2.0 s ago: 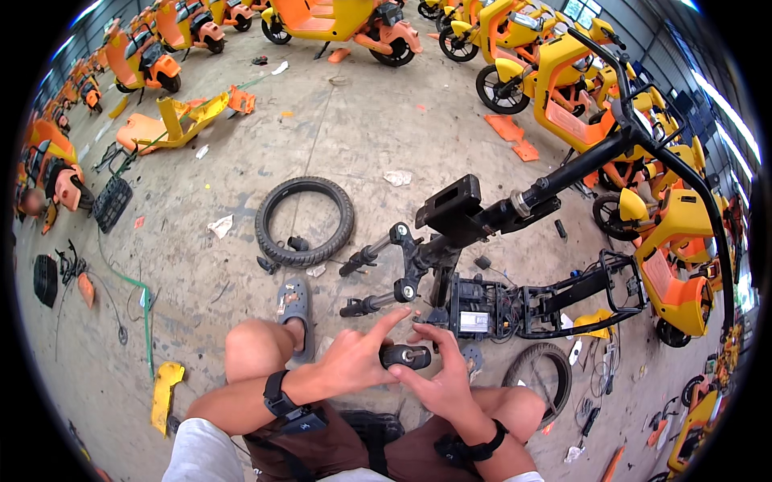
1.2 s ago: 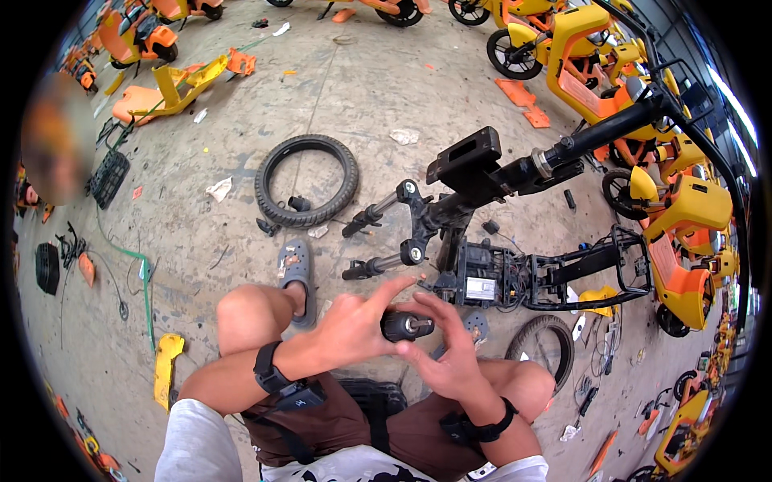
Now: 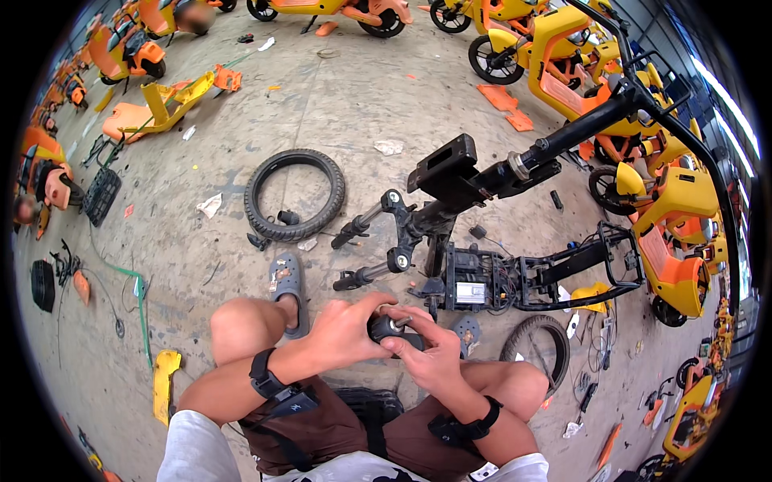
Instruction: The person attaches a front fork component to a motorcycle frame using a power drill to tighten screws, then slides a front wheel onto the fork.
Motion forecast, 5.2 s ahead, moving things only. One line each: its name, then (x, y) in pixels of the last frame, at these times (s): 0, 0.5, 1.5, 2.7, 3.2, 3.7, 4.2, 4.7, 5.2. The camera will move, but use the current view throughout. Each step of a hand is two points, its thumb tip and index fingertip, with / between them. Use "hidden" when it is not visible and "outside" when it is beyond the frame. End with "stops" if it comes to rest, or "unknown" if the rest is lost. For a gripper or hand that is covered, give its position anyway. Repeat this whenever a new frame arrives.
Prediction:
blue and black cordless drill: (390, 329) (385, 324) (376, 316) (488, 313) (473, 316) (470, 322) (465, 323) (451, 339) (423, 345)
small black socket bits: hidden hidden hidden (355, 286) (351, 271) (347, 275) (340, 286) stops
left hand: (392, 343)/(390, 299) (390, 337)/(386, 297) (390, 325)/(378, 290) (362, 271)/(368, 262) (368, 273)/(373, 262) (368, 265)/(377, 259) (359, 262)/(370, 261) (359, 261)/(359, 276) (353, 256)/(365, 269)
right hand: (385, 341)/(390, 311) (382, 334)/(387, 305) (382, 326)/(395, 292) (469, 347)/(448, 322) (445, 346)/(431, 334) (447, 357)/(426, 338) (444, 361)/(426, 345) (427, 368)/(417, 348) (397, 373)/(396, 354)

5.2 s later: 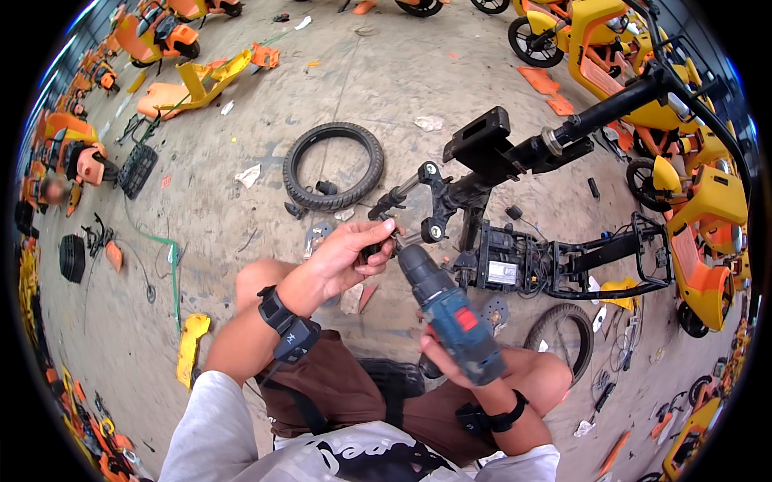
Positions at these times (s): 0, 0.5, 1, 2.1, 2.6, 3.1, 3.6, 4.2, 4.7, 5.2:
blue and black cordless drill: (450, 316) (374, 292) (362, 265) (359, 230) (348, 218) (349, 220) (349, 219) (356, 223) stops
left hand: (387, 220)/(398, 235) (394, 223)/(395, 234) (408, 226)/(405, 227) (395, 207)/(389, 203) (334, 221)/(324, 207) (338, 211)/(328, 211) (343, 205)/(328, 213) (350, 203)/(335, 225) stops
right hand: (422, 341)/(423, 322) (382, 288)/(364, 289) (336, 269)/(349, 259) (321, 228)/(344, 224) (324, 224)/(351, 225) (325, 238)/(343, 233) (327, 241)/(337, 240) (356, 237)/(339, 238) (366, 243)/(335, 246) (334, 250)/(351, 255)

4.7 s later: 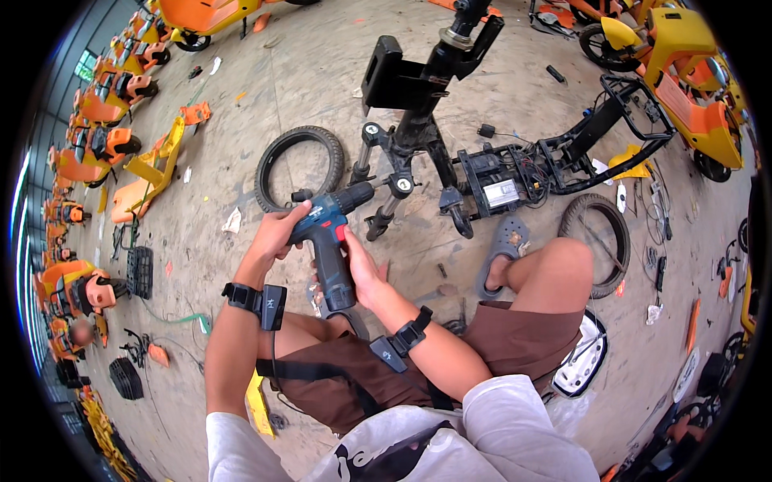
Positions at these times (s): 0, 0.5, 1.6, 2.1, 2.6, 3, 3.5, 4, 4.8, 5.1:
blue and black cordless drill: (323, 219) (325, 217) (329, 212) (326, 213) (332, 215) (329, 215) (330, 213) (327, 214) (320, 202) (329, 207)
left hand: (308, 201)/(307, 229) (310, 197)/(306, 229) (313, 194)/(306, 224) (303, 193)/(302, 218) (312, 196)/(310, 223) (310, 194)/(309, 220) (311, 193)/(308, 219) (309, 194)/(306, 219) (301, 195)/(315, 214) (315, 197)/(314, 213)
right hand: (343, 229)/(320, 245) (318, 249)/(338, 246) (317, 245)/(339, 231) (308, 220)/(309, 223) (357, 202)/(357, 185) (302, 254)/(352, 215) (370, 204)/(342, 229) (349, 210)/(302, 222) (364, 200)/(356, 198) (324, 227)/(344, 198)

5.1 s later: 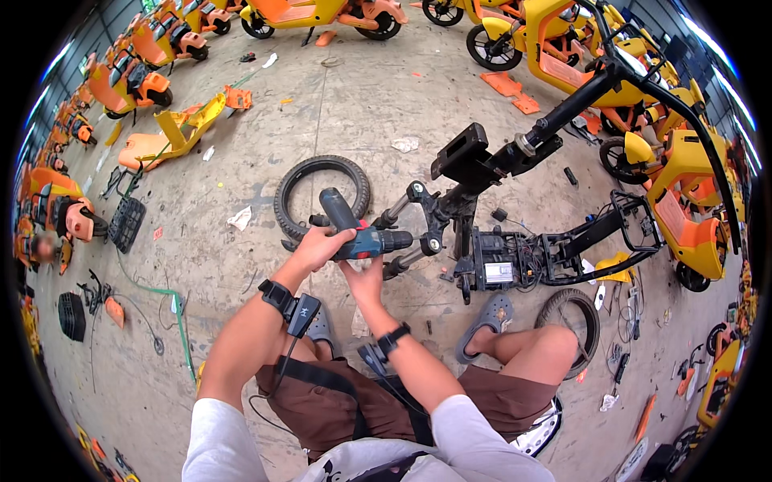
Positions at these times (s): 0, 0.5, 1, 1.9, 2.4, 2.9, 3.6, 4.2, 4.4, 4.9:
blue and black cordless drill: (358, 241) (361, 250) (313, 244) (380, 323) (364, 328) (373, 282) (392, 285) (380, 285) (378, 278) (382, 286)
left hand: (353, 229)/(344, 242) (357, 243)/(341, 253) (304, 241)/(297, 258) (348, 273)/(337, 298) (297, 294)/(295, 296) (382, 267)/(360, 282) (396, 282)/(376, 279) (381, 280)/(352, 281) (382, 275)/(353, 276) (389, 281)/(362, 289)
right hand: (346, 258)/(370, 237) (328, 224)/(360, 207) (289, 245)/(310, 224) (366, 342)/(380, 322) (341, 351)/(367, 331) (348, 321)/(383, 310) (355, 311)/(387, 307) (351, 306)/(376, 298) (351, 297)/(371, 294) (364, 311)/(383, 311)

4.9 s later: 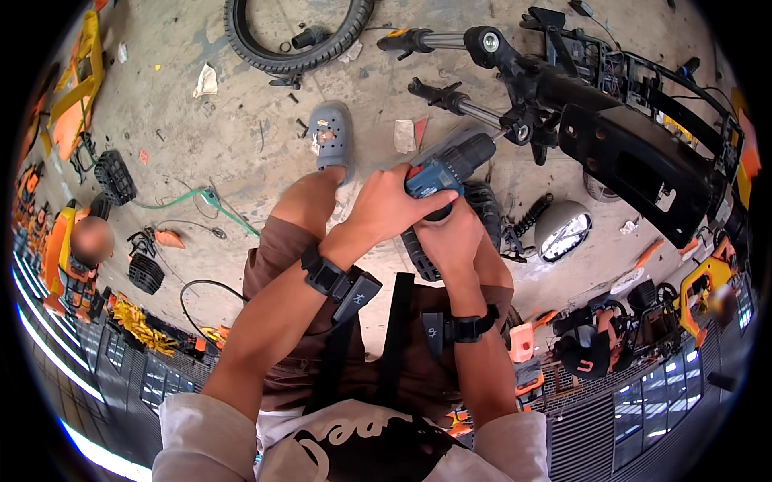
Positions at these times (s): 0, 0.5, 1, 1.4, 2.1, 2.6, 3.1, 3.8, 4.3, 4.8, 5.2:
blue and black cordless drill: (439, 175) (444, 174) (449, 181) (448, 178) (427, 206) (384, 220) (313, 241) (312, 254) (309, 256) (313, 265) (286, 248)
left hand: (452, 197)/(414, 185) (453, 197)/(415, 184) (460, 203)/(423, 190) (460, 202)/(420, 193) (437, 232)/(396, 220) (325, 183)/(329, 195) (311, 252)/(321, 237) (317, 281)/(318, 262) (316, 278)/(317, 263) (345, 296)/(333, 249) (316, 260)/(319, 251)
right hand: (421, 210)/(442, 199) (421, 203)/(450, 171) (433, 214)/(457, 181) (431, 211)/(453, 174) (404, 237)/(439, 205) (382, 243)/(399, 213) (418, 254)/(430, 215) (337, 298)/(343, 243) (334, 296)/(340, 254) (322, 306)/(334, 251) (386, 285)/(365, 286)

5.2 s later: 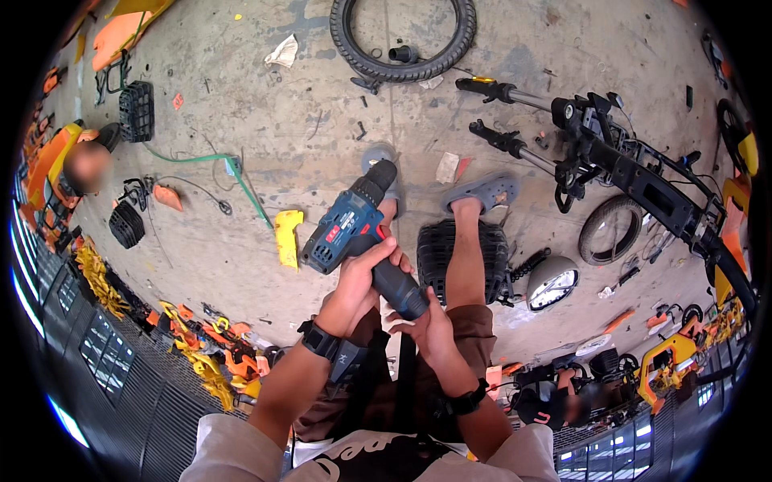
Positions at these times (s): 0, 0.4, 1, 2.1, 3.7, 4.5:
blue and black cordless drill: (351, 229) (350, 217) (348, 230) (373, 271) (394, 274) (387, 249)
left hand: (393, 243)/(393, 237) (385, 231)/(384, 226) (386, 246)/(385, 236) (401, 305)/(407, 292) (413, 304)/(415, 299) (410, 275)/(412, 259)
right hand: (432, 285)/(407, 285) (412, 281)/(395, 292) (403, 287)/(389, 302) (485, 229)/(449, 230) (484, 229)/(466, 227) (402, 318)/(401, 276)

